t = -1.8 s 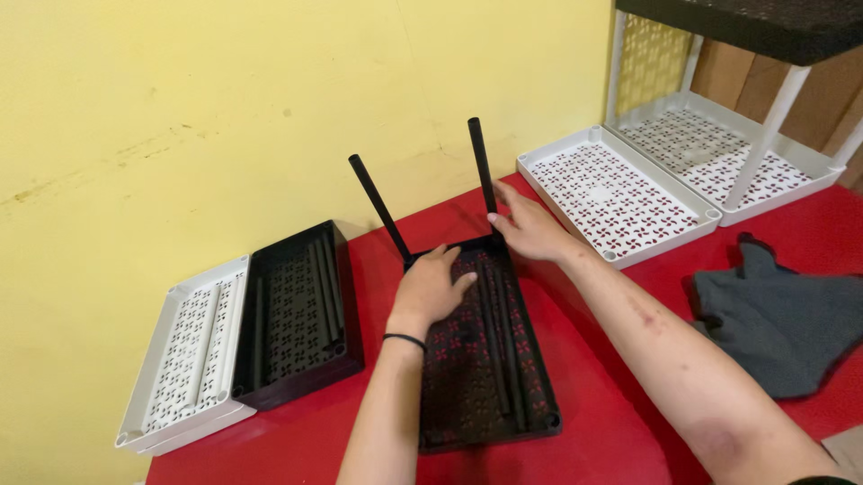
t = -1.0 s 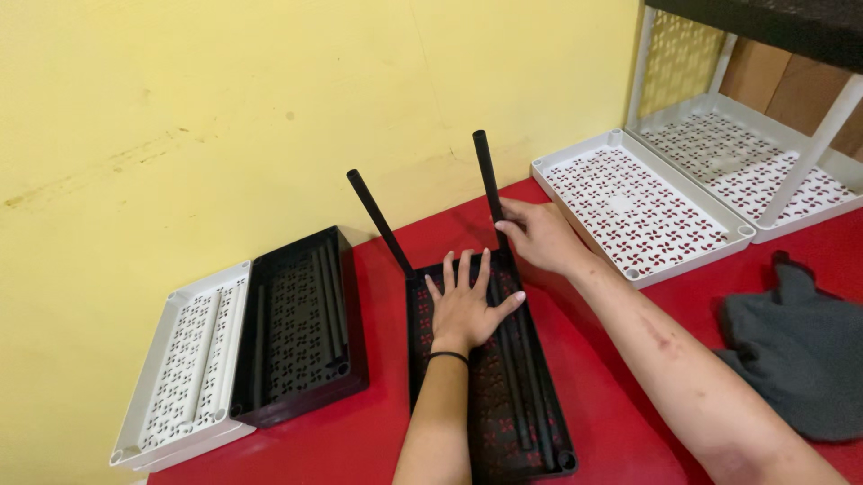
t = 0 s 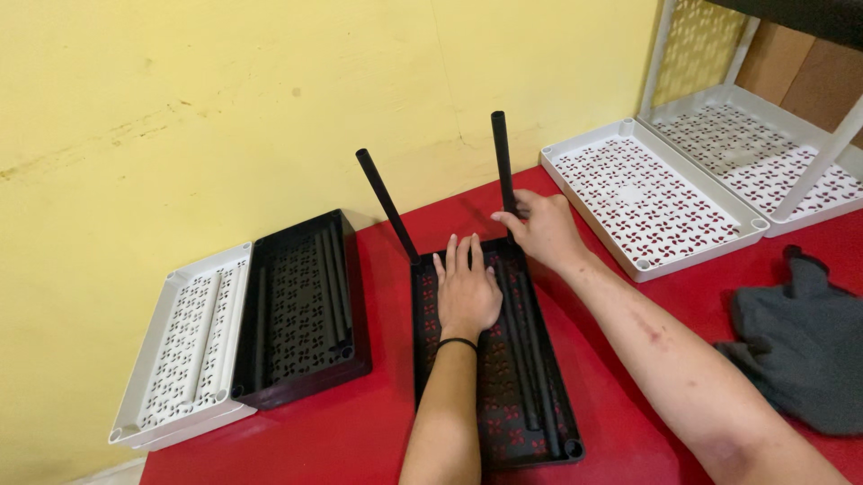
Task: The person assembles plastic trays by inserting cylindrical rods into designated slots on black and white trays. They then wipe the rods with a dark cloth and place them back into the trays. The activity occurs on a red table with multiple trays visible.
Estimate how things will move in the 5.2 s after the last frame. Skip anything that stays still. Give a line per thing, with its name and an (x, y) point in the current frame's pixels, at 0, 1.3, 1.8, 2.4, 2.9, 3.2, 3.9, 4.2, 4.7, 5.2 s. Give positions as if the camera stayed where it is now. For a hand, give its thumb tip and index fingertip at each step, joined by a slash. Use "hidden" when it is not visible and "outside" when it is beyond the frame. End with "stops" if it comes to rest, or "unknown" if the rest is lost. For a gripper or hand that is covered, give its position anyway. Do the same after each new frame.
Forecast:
left hand: (490, 271)/(473, 236) (492, 271)/(472, 236) (493, 271)/(473, 235) (493, 274)/(492, 236) (493, 273)/(494, 235) (494, 273)/(491, 234) (494, 271)/(473, 236) stops

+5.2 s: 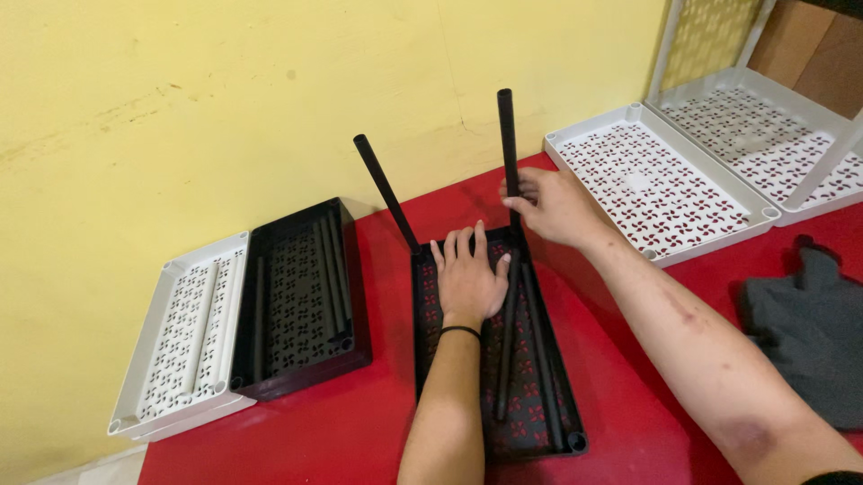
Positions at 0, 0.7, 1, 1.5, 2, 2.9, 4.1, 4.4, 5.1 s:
black perforated tray: (495, 346) (497, 349) (498, 349) (497, 348) (498, 349) (486, 353) (522, 359) stops
black rod: (510, 155) (506, 154) (506, 155) (504, 156) (508, 153) (525, 375) hidden hidden hidden
left hand: (508, 260)/(477, 223) (507, 262)/(476, 226) (515, 263)/(477, 229) (514, 261)/(492, 226) (506, 261)/(491, 224) (418, 289)/(401, 255) (426, 274)/(421, 254) stops
right hand: (503, 201)/(509, 180) (503, 198)/(516, 179) (504, 198)/(502, 169) (511, 200)/(507, 180) (506, 192)/(524, 174) (486, 345)/(509, 319) (403, 234)/(408, 222) (406, 236)/(407, 220) (409, 240)/(406, 223)

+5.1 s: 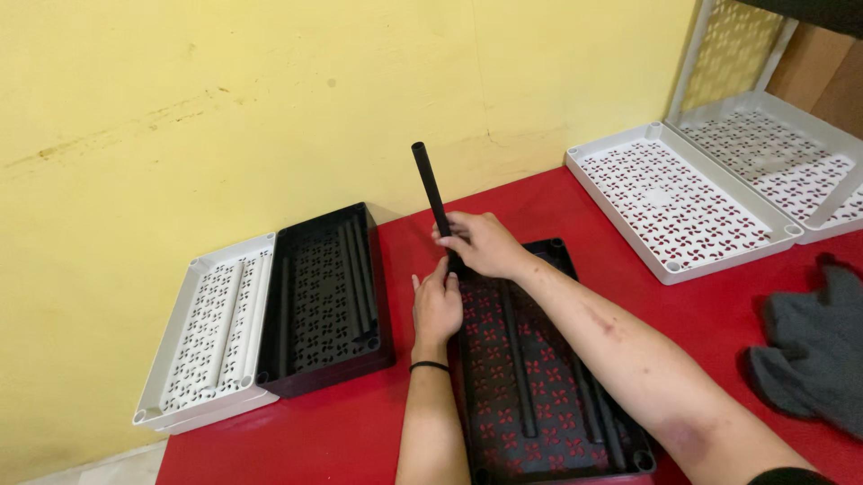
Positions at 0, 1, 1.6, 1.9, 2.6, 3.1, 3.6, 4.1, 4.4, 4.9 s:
black perforated tray: (543, 366) (532, 364) (516, 334) (524, 339) (572, 304) (702, 194) (708, 191) (718, 185) (727, 195) (727, 195)
black rod: (434, 199) (431, 195) (495, 338) (533, 331) hidden hidden hidden hidden hidden hidden
black tray with cut-out side: (809, 11) (809, 11) (809, 11) (809, 11) (809, 11) (809, 11) (809, 11) (809, 11) (809, 11) outside
white perforated tray with posts: (771, 159) (771, 159) (771, 159) (771, 159) (771, 159) (771, 159) (771, 159) (771, 159) (771, 159) (786, 200)
white rod: (689, 59) (689, 59) (689, 59) (689, 59) (689, 59) (689, 59) (689, 59) (689, 59) (689, 59) (680, 99)
left hand: (451, 275)/(444, 257) (445, 270)/(439, 252) (432, 266)/(424, 261) (451, 272)/(434, 264) (488, 307)/(475, 307) (628, 208)/(615, 214) (647, 200)/(633, 210) (657, 200)/(633, 214) (781, 189)/(742, 162) outside
right hand: (438, 240)/(435, 224) (429, 235)/(441, 227) (488, 376)/(480, 331) (516, 361)/(533, 341) (640, 308)/(632, 273) (777, 206)/(761, 188) (755, 207)/(751, 193) (760, 188)/(765, 172) outside outside

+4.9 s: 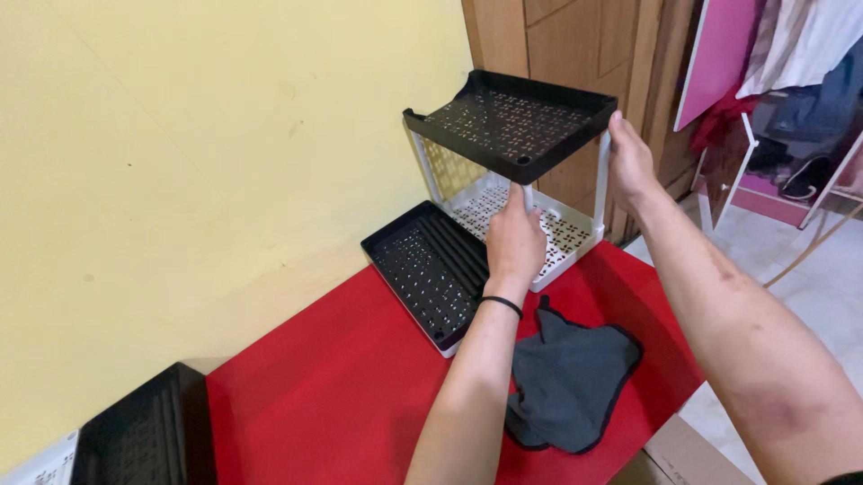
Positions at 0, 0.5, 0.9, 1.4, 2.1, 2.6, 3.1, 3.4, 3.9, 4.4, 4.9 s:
black tray with cut-out side: (510, 124) (487, 55) (207, 168) (199, 280) (223, 283) (209, 299) (290, 267) (275, 285) (235, 271) (221, 271) (204, 289)
white perforated tray with posts: (519, 226) (525, 188) (303, 315) (281, 391) (292, 396) (284, 404) (339, 378) (324, 397) (300, 390) (289, 389) (272, 412)
white rod: (426, 167) (408, 114) hidden hidden hidden hidden (379, 271) (369, 293) (334, 291) (324, 288) (332, 325)
white rod: hidden hidden hidden hidden hidden hidden (386, 271) (390, 278) (373, 314) (363, 315) (333, 373)
left hand: (541, 206)/(519, 169) (475, 190)/(467, 168) (73, 376)/(141, 341) (75, 481)/(133, 439) (103, 462)/(174, 432) (35, 467)/(55, 427) outside outside/(59, 441) (66, 438)/(17, 415) (46, 444)/outside (25, 455)/outside
right hand: (619, 116)/(606, 110) (636, 47)/(622, 48) (312, 189)/(284, 209) (276, 314)/(268, 336) (299, 299)/(270, 303) (307, 297)/(306, 328) (359, 224)/(346, 216) (362, 229)/(348, 247) (332, 263)/(343, 286) (328, 260)/(336, 295) (277, 344)/(316, 344)

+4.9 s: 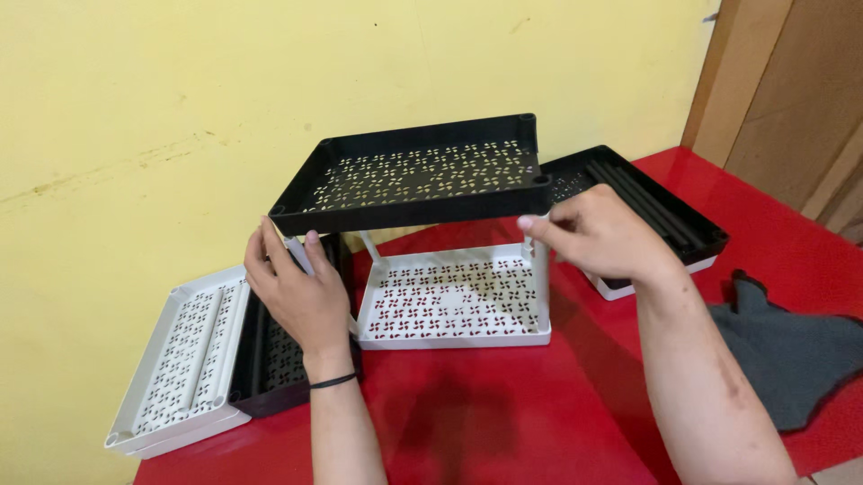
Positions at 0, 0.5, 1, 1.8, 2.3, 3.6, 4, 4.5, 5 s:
black tray with cut-out side: (418, 175) (427, 196) (430, 187) (407, 175) (407, 149) (776, 187) (751, 217) (729, 213) (733, 207)
white perforated tray with posts: (453, 298) (439, 315) (477, 310) (450, 294) (449, 300) (463, 295) stops
white rod: (527, 242) (548, 241) (553, 257) (511, 266) (510, 271) (521, 270) stops
white rod: (541, 276) (471, 341) (465, 337) (391, 312) hidden (424, 303) stops
left hand: (314, 234)/(267, 217) (366, 238)/(331, 216) (482, 299)/(362, 212) (410, 241)/(363, 212) (411, 249)/(359, 238) (804, 268)/(753, 249) (791, 292)/(751, 272) (756, 276)/(746, 271) (775, 269)/(751, 243)
right hand: (530, 219)/(549, 238) (448, 320)/(472, 305) (555, 163)/(566, 156) (510, 200)/(496, 224) (523, 208)/(489, 240) outside (842, 234)/(854, 241) (807, 255)/(817, 230) (782, 241)/(811, 211)

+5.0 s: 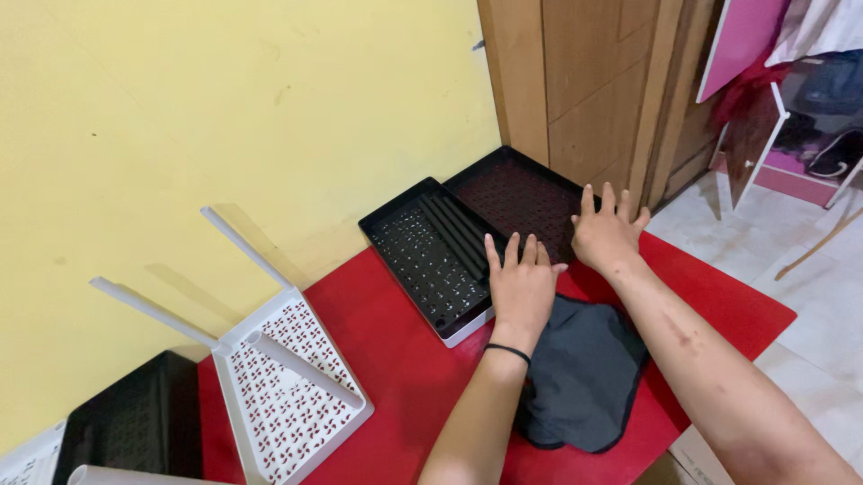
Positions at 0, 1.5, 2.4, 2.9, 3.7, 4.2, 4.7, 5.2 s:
black tray with cut-out side: (526, 202) (402, 288) stops
white perforated tray with posts: (289, 385) (251, 393) (263, 388) (266, 385) (269, 391) (293, 379) (321, 361) (317, 362)
white rod: (306, 369) (258, 379) (259, 380) (261, 373) (259, 377) (202, 467) stops
white rod: (142, 478) (133, 467) (148, 460) (150, 457) (185, 436) (224, 437) (252, 429) (251, 425)
left hand: (560, 263)/(538, 242) (134, 481)/(183, 451) (144, 481)/(203, 463) (146, 477)/(203, 459) (177, 462)/(231, 448) (242, 432)/(231, 409) (290, 435)/(269, 407) (282, 432)/(266, 408)
right hand: (577, 220)/(592, 185) (281, 387)/(275, 359) (300, 411)/(314, 382) (309, 404)/(320, 384) (305, 396)/(322, 364) outside/(226, 455) outside/(209, 479) outside/(214, 478)

